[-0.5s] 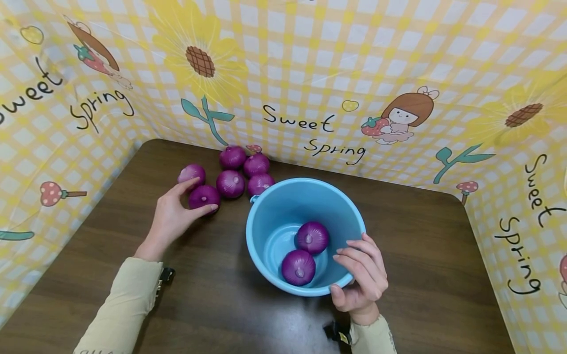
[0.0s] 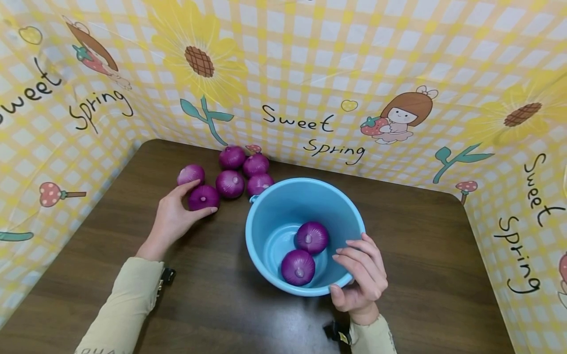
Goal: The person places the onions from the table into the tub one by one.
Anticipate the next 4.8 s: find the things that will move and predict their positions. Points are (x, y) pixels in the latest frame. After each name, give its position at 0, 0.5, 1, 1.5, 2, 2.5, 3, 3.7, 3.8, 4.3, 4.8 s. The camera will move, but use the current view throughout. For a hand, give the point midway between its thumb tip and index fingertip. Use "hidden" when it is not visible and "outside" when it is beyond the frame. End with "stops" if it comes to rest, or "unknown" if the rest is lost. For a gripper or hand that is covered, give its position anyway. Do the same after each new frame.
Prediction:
purple onion: (204, 200) (204, 202) (205, 203) (205, 202) (205, 200) (206, 199) (209, 197) (214, 194) (215, 193) (218, 190) (221, 189)
left hand: (201, 193) (201, 198) (202, 200) (202, 198) (201, 197) (203, 195) (207, 194) (212, 192) (213, 191) (215, 190) (217, 189)

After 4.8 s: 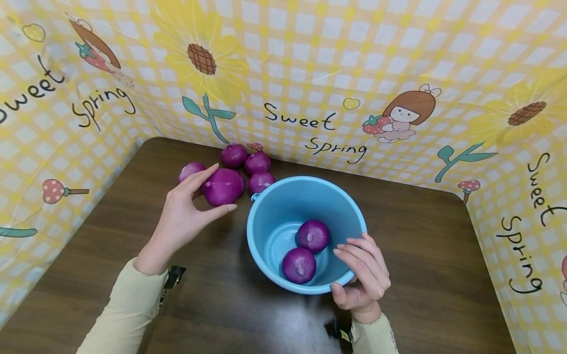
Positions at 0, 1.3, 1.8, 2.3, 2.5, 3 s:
purple onion: (222, 187) (230, 188) (233, 187) (238, 188) (241, 189) (250, 194)
left hand: (219, 187) (226, 189) (230, 188) (234, 190) (237, 191) (245, 195)

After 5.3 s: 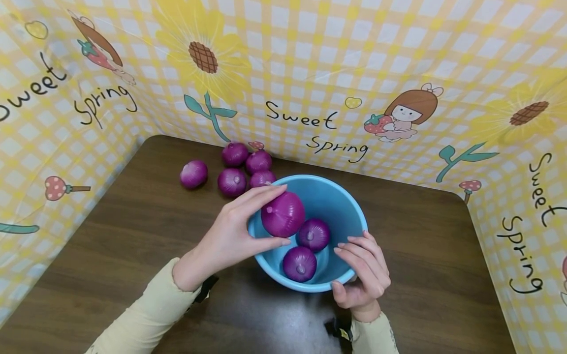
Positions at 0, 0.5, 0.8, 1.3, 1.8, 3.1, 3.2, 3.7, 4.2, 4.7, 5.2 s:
purple onion: (283, 213) (283, 235) stops
left hand: (278, 216) (278, 217) (275, 215) (268, 207) (258, 196) (236, 161) (236, 159) (233, 153) (230, 152) (227, 159) (227, 168)

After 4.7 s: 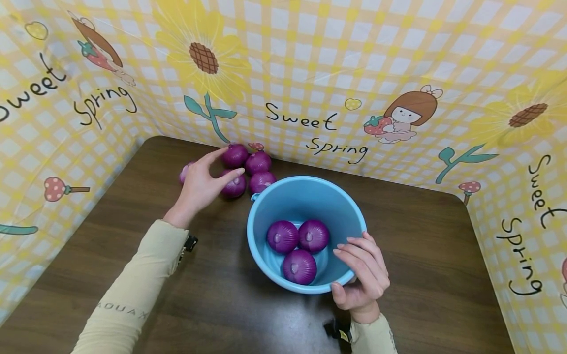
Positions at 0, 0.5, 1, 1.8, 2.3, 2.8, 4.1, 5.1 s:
left hand: (226, 160) (227, 169) (225, 174) (226, 178) unknown

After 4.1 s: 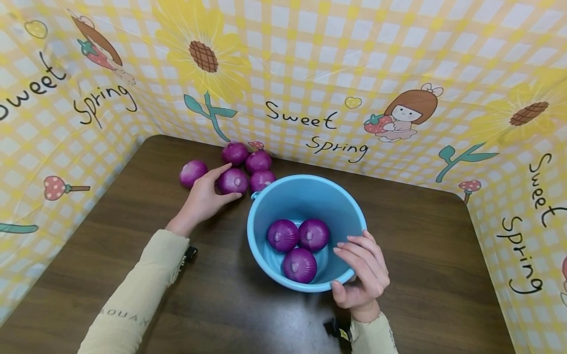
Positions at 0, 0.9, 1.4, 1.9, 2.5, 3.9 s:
purple onion: (233, 182) (235, 182) (237, 182) (238, 181) (241, 178) (241, 170)
left hand: (227, 179) (229, 180) (231, 181) (232, 179) (236, 176) (237, 169)

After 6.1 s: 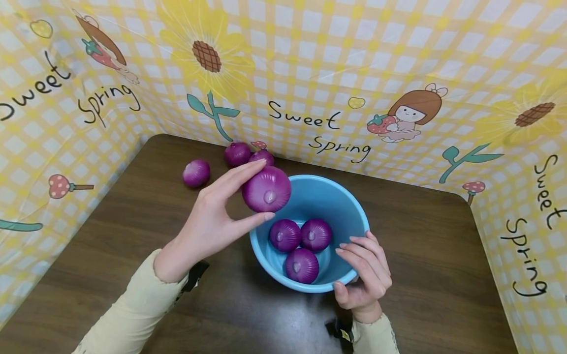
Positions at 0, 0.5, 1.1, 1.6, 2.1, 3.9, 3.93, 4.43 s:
purple onion: (266, 190) (271, 204) (279, 223) (282, 228) (282, 252) stops
left hand: (260, 192) (264, 206) (272, 224) (276, 230) (272, 222) (257, 196) (256, 195) (252, 189)

